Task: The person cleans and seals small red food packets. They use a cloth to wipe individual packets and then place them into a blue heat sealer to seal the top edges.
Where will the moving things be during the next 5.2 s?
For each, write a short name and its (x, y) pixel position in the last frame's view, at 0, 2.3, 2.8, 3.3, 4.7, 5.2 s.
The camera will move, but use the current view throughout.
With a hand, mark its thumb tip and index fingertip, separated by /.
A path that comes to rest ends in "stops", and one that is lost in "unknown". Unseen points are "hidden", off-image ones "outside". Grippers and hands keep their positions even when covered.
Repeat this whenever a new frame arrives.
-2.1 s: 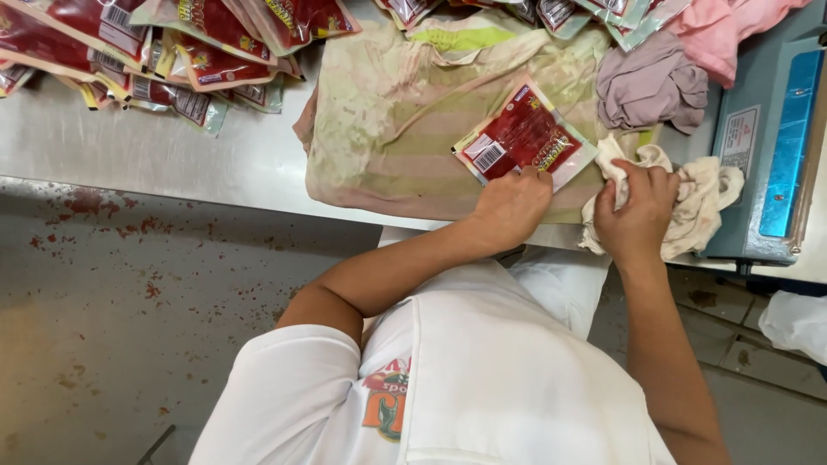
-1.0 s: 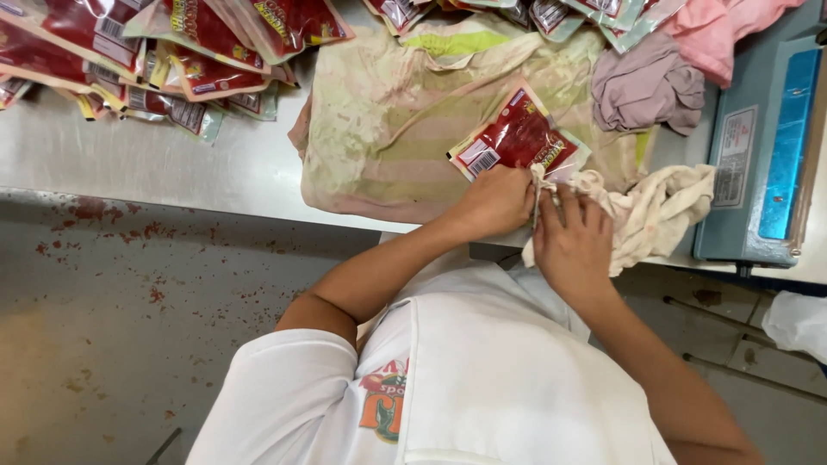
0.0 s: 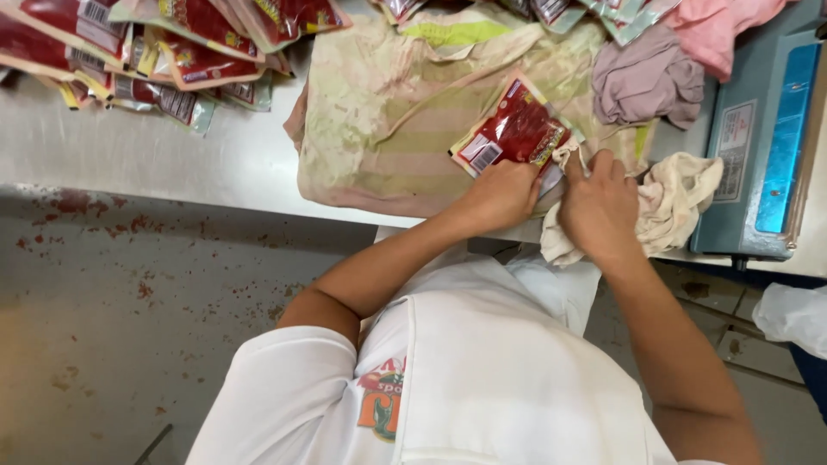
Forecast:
red food packet: hidden hidden hidden outside (544, 149) (537, 151)
cream wiping cloth: (649, 207) (650, 197) (654, 191) (628, 165) (656, 156) (656, 156)
right hand: (572, 195)/(570, 167) (615, 158)/(618, 138) (617, 156)/(620, 138) (615, 115)/(619, 90) (601, 166)/(612, 165) (595, 182)/(633, 119)

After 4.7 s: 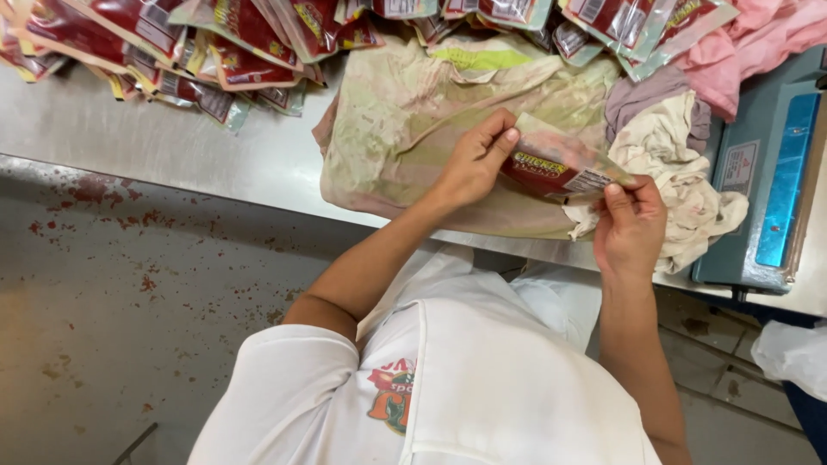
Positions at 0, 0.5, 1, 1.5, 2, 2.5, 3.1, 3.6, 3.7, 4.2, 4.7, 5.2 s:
red food packet: (558, 164) (552, 165) (553, 166) (543, 163) (533, 160) (524, 159) (514, 157) (501, 163) (519, 168) (547, 170) (609, 153) (722, 280)
cream wiping cloth: (672, 181) (672, 181) (576, 175) (497, 170) (590, 177) (533, 197) (582, 158) (537, 184) (551, 186) (633, 178) (668, 119) (668, 119)
left hand: (515, 132)/(510, 147) (503, 134)/(503, 142) (513, 129)/(514, 131) (504, 146)/(505, 126) (504, 141)/(509, 140) (509, 146)/(509, 139) (508, 140)/(504, 140) (498, 145)/(505, 139) (507, 152)/(515, 150) (507, 149)/(517, 147) (527, 161)/(528, 114) (696, 268)/(691, 244)
right hand: (612, 186)/(623, 185) (605, 199)/(645, 142) unknown

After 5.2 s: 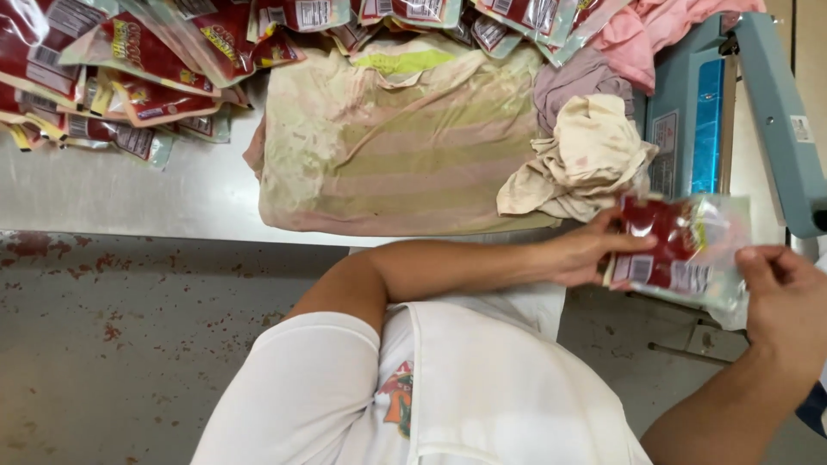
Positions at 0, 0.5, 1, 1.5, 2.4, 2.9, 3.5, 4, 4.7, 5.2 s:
red food packet: (675, 248) (692, 140) (685, 132) (679, 137) (682, 138) (675, 140) (681, 139) (695, 128) (449, 162) (423, 141)
cream wiping cloth: (581, 158) (581, 158) (581, 158) (581, 158) (581, 158) (581, 158) (581, 158) (581, 158) (581, 158) (581, 128)
blue heat sealer with lever arm: (724, 129) (724, 129) (756, 110) (788, 91) (751, 118) (746, 122) (757, 119) (760, 130) (637, 180) (637, 180)
left hand: (645, 243)/(641, 218) (674, 151)/(667, 142) (667, 141)/(663, 136) (666, 144)/(663, 147) (668, 136)/(667, 153) (663, 139)/(662, 157) (673, 142)/(663, 131) (693, 131)/(668, 89) (451, 114)/(458, 100) (499, 114)/(507, 63)
right hand: (746, 246)/(744, 260) (773, 143)/(773, 156) unknown

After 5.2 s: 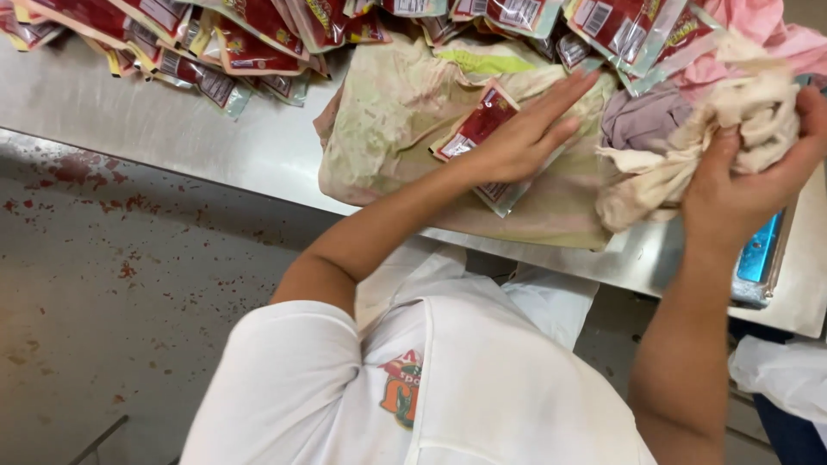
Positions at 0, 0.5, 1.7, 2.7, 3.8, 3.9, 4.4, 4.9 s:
red food packet: (491, 136) (495, 144) (486, 142) (481, 152) (497, 150) (492, 138) stops
cream wiping cloth: (711, 136) (649, 130) (549, 178) (546, 167) (607, 191) (611, 195) (635, 212) (616, 213)
left hand: (576, 123)/(594, 76) (619, 178)/(640, 144) (432, 147)/(426, 154) (429, 155)/(425, 158) (448, 154)/(454, 139) (507, 199)/(504, 177) (508, 195)/(506, 183) (510, 182)/(501, 186)
right hand: (726, 118)/(792, 92) (673, 122)/(695, 97) (535, 198)/(535, 179) (530, 191)/(535, 174) (590, 236)/(589, 201) (563, 218)/(579, 178) (571, 193)/(582, 163) (545, 201)/(558, 163)

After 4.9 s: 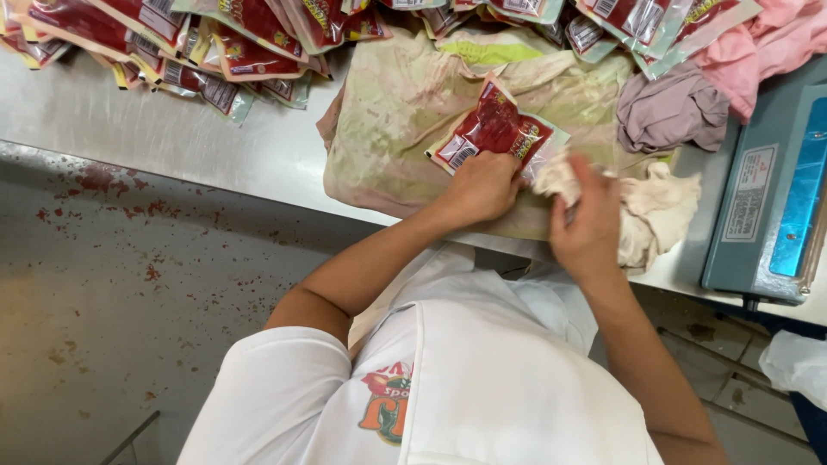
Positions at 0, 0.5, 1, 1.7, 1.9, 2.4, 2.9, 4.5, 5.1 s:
red food packet: (498, 134) (492, 133) (495, 139) (499, 136) (489, 115) (475, 145) (424, 123) (209, 140) (209, 140)
cream wiping cloth: (633, 207) (627, 205) (625, 211) (604, 169) (574, 169) (579, 163) (593, 176) (661, 184) (687, 195)
left hand: (519, 179)/(510, 183) (515, 172)/(505, 179) (499, 203)/(501, 202) (449, 148)/(430, 146) (439, 152)/(431, 154) (437, 158)/(430, 161) (404, 113)/(405, 130) unknown
right hand: (556, 198)/(568, 158) (537, 208)/(525, 178) (531, 217)/(519, 192) (592, 140)/(568, 105) (462, 153)/(460, 118) (495, 119)/(502, 95) (530, 162)/(543, 128) (655, 177)/(682, 172) (596, 166)/(600, 160)

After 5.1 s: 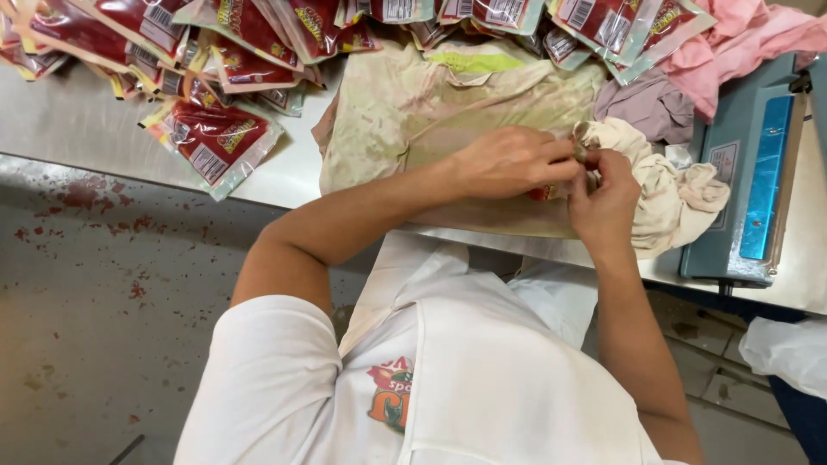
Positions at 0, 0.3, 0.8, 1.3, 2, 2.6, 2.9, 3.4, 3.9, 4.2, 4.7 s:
red food packet: (556, 178) (567, 165) (565, 165) (566, 172) (559, 168) hidden hidden hidden (573, 175) (564, 176) (549, 176)
cream wiping cloth: (662, 191) (662, 191) (662, 191) (662, 191) (656, 201) (533, 202) (548, 206) (562, 211) (622, 211) (557, 168) (573, 213)
left hand: (560, 165)/(578, 165) (548, 170)/(543, 145) (525, 138)/(528, 139) (519, 141)/(521, 143) (522, 138)/(515, 143) (523, 156)/(521, 148) (519, 153)/(511, 163) (529, 161)/(532, 163) (533, 154)/(533, 157) (523, 163)/(497, 184) (540, 170)/(537, 167)
right hand: (578, 164)/(581, 159) (603, 178)/(604, 180) (615, 183)/(625, 190) (614, 183)/(617, 187) (617, 189)/(630, 155) (493, 196)/(496, 106) (529, 182)/(554, 168) (566, 198)/(574, 167) (662, 226)/(695, 194) (533, 206)/(562, 74) (599, 198)/(591, 165)

